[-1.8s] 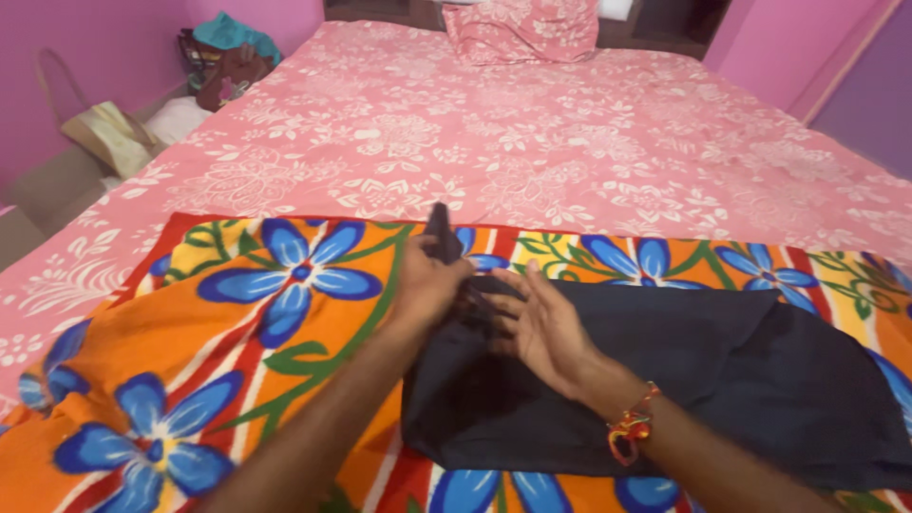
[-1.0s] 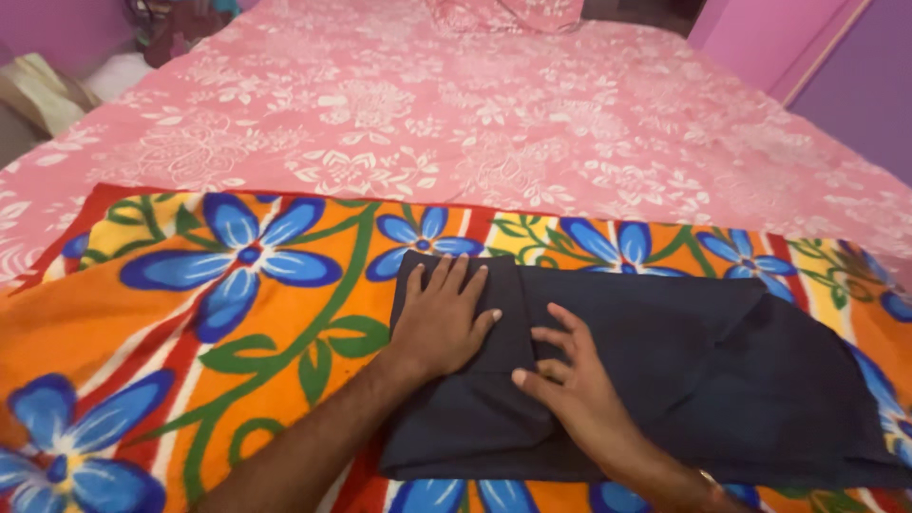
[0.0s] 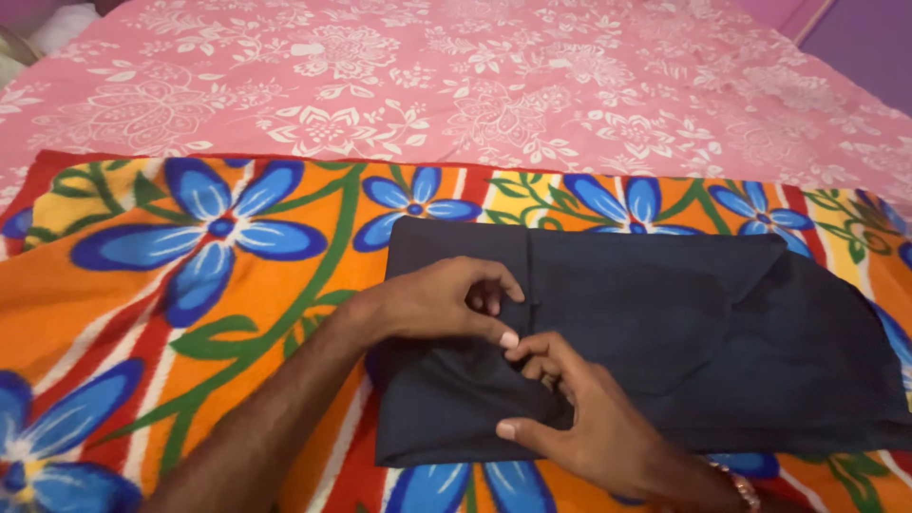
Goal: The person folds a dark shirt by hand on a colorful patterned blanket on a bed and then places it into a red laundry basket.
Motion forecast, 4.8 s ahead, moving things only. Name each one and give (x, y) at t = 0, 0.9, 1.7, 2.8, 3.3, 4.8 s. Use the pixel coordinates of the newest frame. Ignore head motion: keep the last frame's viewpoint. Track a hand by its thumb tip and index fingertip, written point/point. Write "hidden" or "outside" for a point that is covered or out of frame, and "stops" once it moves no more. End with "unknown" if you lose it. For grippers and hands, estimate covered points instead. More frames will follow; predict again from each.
left hand: (511, 348)/(519, 304) (499, 360)/(523, 305) (494, 288)/(502, 281) (508, 319)/(535, 268) (492, 280)/(495, 244) (505, 319)/(508, 297)
right hand: (504, 426)/(515, 357) (535, 404)/(530, 338) (523, 404)/(511, 351) (526, 403)/(536, 342) (502, 394)/(495, 335) (519, 466)/(521, 444)

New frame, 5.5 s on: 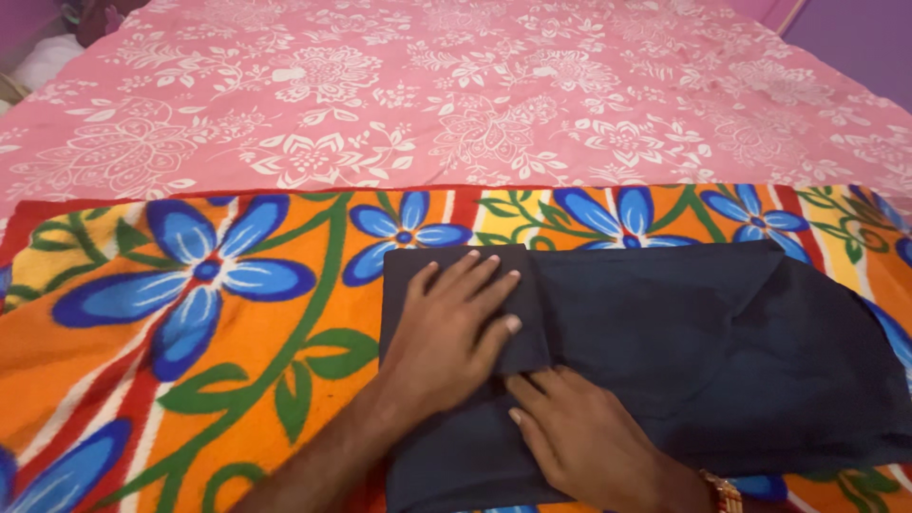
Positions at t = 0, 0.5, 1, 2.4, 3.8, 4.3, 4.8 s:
dark navy shirt: (630, 368) (622, 355) (639, 373) (641, 380) (661, 384) stops
left hand: (505, 322)/(505, 278) (502, 331)/(500, 277) (490, 337)/(487, 301) (461, 312)/(483, 268) (472, 201)/(470, 217) (495, 235)/(502, 259) (483, 261)/(505, 275)
right hand: (519, 418)/(508, 375) (537, 393)/(533, 352) (535, 394)/(521, 353) (536, 385)/(508, 330) (473, 297)/(456, 269) (469, 310)/(471, 288) (465, 321)/(470, 298)

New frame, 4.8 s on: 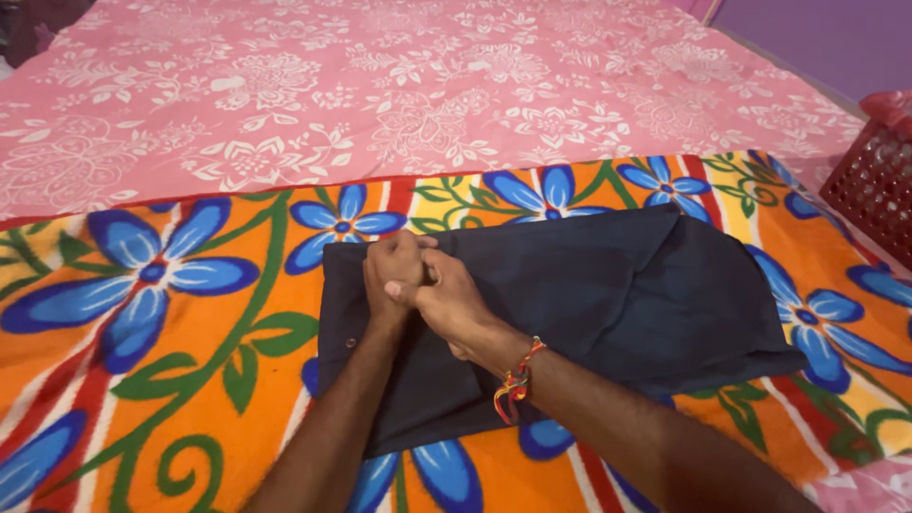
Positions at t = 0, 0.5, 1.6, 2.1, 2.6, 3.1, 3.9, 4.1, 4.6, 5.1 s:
dark navy shirt: (549, 316) (549, 316) (549, 316) (549, 316) (549, 316) (549, 316) (565, 316) (612, 325) (639, 302) (643, 286)
left hand: (404, 233)/(428, 245) (399, 219)/(416, 246) (368, 190)/(381, 249) (405, 221)/(395, 267) (427, 242)/(377, 158) (391, 337)/(335, 288) (376, 258)/(376, 244) (460, 213)/(433, 183) (645, 209)/(596, 192) (635, 251)/(601, 194)
right hand: (390, 287)/(396, 268) (385, 269)/(384, 253) (409, 221)/(384, 232) (392, 258)/(394, 271) (434, 222)/(429, 200) (407, 363)/(413, 296) (441, 312)/(438, 266) (538, 215)/(507, 225) (619, 170)/(574, 208) (657, 221)/(644, 214)

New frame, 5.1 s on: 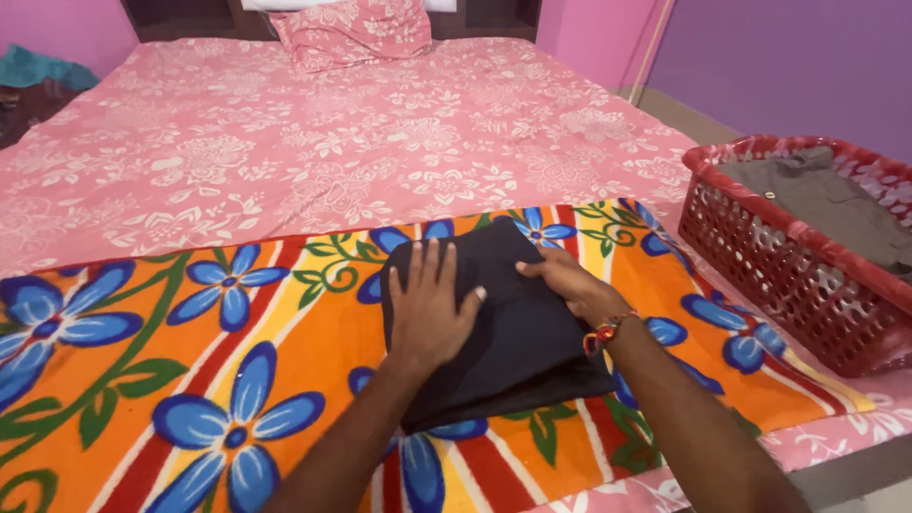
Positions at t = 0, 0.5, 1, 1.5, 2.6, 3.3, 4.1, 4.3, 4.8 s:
dark navy shirt: (496, 325) (490, 333) (491, 341) (491, 337) (501, 332) (316, 330) (299, 339) (287, 346) (297, 359)
left hand: (479, 294)/(446, 246) (494, 330)/(461, 287) (392, 266)/(392, 266) (391, 266)/(379, 254) (470, 323)/(457, 275) (277, 272)/(334, 286) (181, 328)/(177, 299) (169, 307)/(145, 295) (193, 318)/(169, 296)
right hand: (518, 267)/(515, 260) (539, 291)/(541, 242) (491, 307)/(498, 272) (494, 307)/(502, 272) (551, 290)/(551, 266) (320, 199)/(332, 203) (337, 272)/(365, 278) (333, 294)/(352, 306) (358, 285)/(364, 303)

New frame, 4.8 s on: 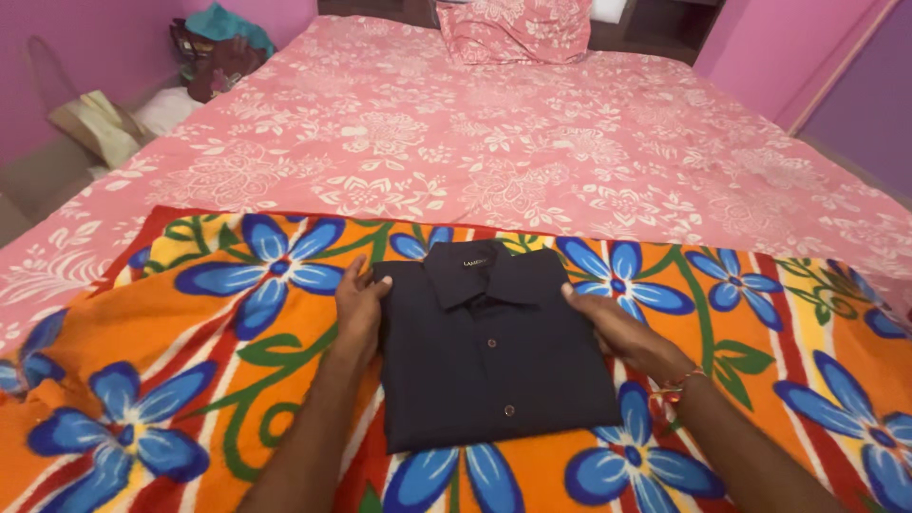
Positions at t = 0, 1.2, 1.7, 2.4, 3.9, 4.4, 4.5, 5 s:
left hand: (390, 283)/(367, 256) (385, 279)/(353, 247) (402, 278)/(384, 233) (453, 308)/(444, 272) (457, 310)/(427, 267) stops
right hand: (564, 291)/(551, 309) (532, 275)/(540, 290) (521, 265)/(540, 232) (477, 310)/(491, 265) stops

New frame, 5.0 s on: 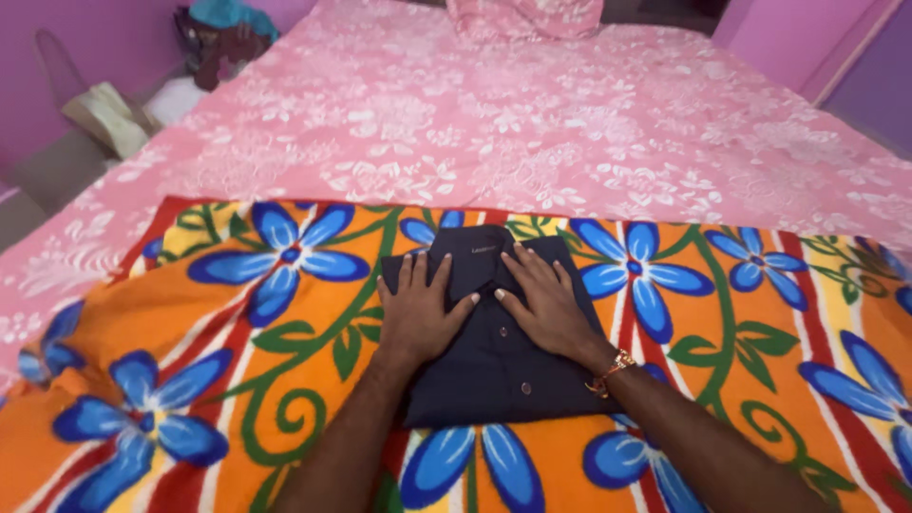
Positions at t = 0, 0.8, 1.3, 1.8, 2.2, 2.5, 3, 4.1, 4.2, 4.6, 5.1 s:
dark navy shirt: (503, 332) (505, 334) (510, 332) (504, 327) (508, 323) (514, 312) (725, 239) outside outside outside outside
left hand: (473, 300)/(441, 255) (418, 270)/(381, 253) (420, 273)/(391, 252) (418, 271)/(389, 251) (420, 322)/(389, 315) (410, 314)/(403, 311) (558, 178)/(539, 177) outside outside outside outside
right hand: (502, 293)/(508, 251) (561, 287)/(581, 307) (566, 287)/(575, 282) (565, 289)/(581, 281) (572, 299)/(578, 278) (594, 269)/(591, 248) outside/(849, 214) unknown

